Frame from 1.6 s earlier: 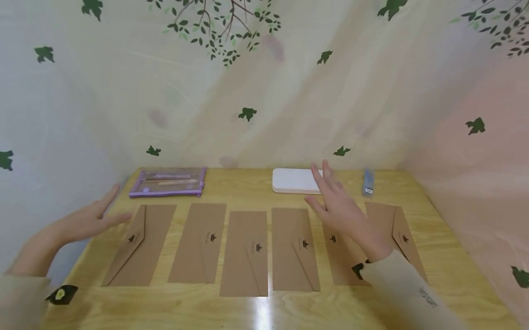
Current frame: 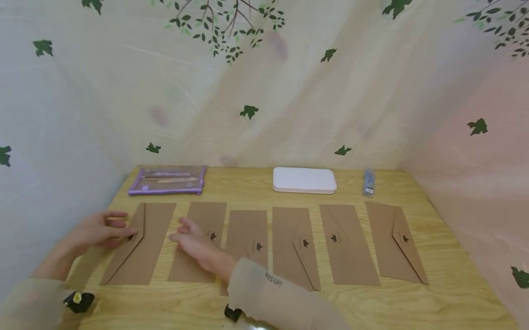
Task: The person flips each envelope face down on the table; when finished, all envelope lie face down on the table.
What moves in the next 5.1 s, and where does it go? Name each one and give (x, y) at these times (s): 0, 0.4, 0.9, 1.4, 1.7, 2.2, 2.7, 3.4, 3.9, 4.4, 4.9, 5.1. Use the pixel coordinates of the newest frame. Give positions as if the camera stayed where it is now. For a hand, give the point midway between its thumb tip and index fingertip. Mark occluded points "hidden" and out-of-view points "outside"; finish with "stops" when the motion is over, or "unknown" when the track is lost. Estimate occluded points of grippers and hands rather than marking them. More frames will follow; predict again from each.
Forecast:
brown paper envelope: (141, 244) (141, 244) (143, 244) (141, 243) (142, 243) (142, 243) (141, 243) (131, 239) (138, 239) (143, 236) (149, 236) (150, 235)
left hand: (131, 223) (132, 225) (133, 226) (133, 227) (134, 229) (135, 228) (138, 226) (131, 217) (140, 215) (143, 209) (152, 214) (155, 217)
right hand: (174, 227) (170, 231) (164, 234) (161, 235) (161, 237) (161, 237) (162, 236) (160, 233) (153, 236) stops

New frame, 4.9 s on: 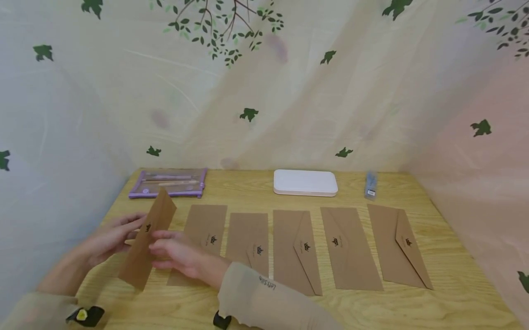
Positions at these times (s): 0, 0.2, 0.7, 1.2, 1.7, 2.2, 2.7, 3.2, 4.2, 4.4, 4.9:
left hand: (151, 217) (154, 220) (157, 228) (158, 227) (143, 224) (133, 223) (132, 222) (132, 222) (156, 214) (174, 222) (187, 234)
right hand: (151, 241) (149, 239) (149, 235) (158, 233) (170, 234) (170, 237) (173, 235) (169, 237) (175, 209) (189, 206) (212, 218)

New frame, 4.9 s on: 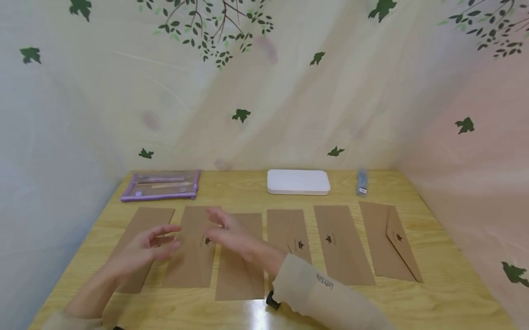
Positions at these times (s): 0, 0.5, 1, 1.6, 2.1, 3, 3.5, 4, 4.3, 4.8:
left hand: (180, 235) (179, 240) (179, 240) (181, 238) (181, 237) (172, 234) (171, 233) (171, 233) (172, 231) (167, 229)
right hand: (205, 219) (210, 227) (212, 230) stops

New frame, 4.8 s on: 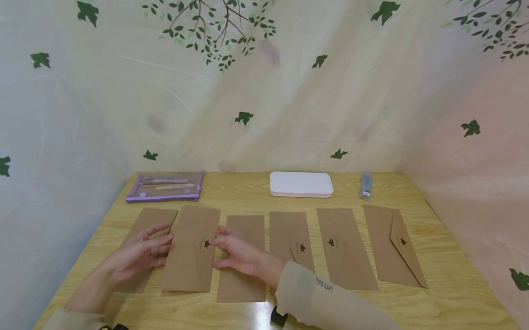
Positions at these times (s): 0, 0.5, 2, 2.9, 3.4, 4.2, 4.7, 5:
left hand: (170, 230) (174, 227) (172, 227) (177, 225) (180, 225) (184, 227) (194, 229) (195, 229)
right hand: (216, 235) (217, 235) (210, 236) (211, 235) (211, 235) (208, 235) (199, 232) (198, 232)

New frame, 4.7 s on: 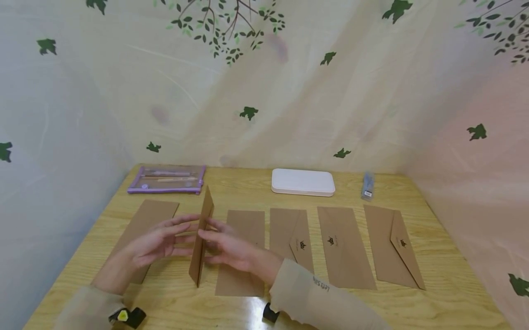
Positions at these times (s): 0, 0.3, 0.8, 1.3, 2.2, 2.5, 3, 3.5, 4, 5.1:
left hand: (196, 221) (198, 222) (200, 227) (199, 228) (191, 225) (187, 224) (184, 223) (182, 223) (181, 222) (221, 232)
right hand: (201, 225) (201, 225) (204, 224) (205, 224) (206, 223) (210, 225) (217, 232) (219, 233) (219, 232) (261, 220)

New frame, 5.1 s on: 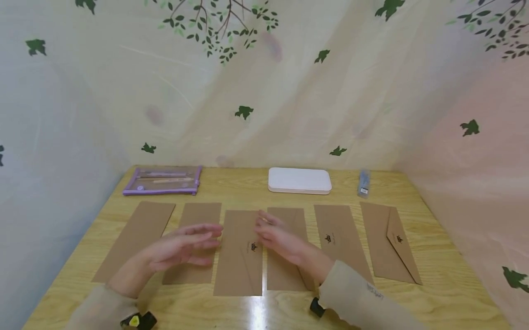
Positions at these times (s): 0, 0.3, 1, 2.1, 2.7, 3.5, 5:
right hand: (258, 220) (261, 221) (262, 231) (262, 227) unknown

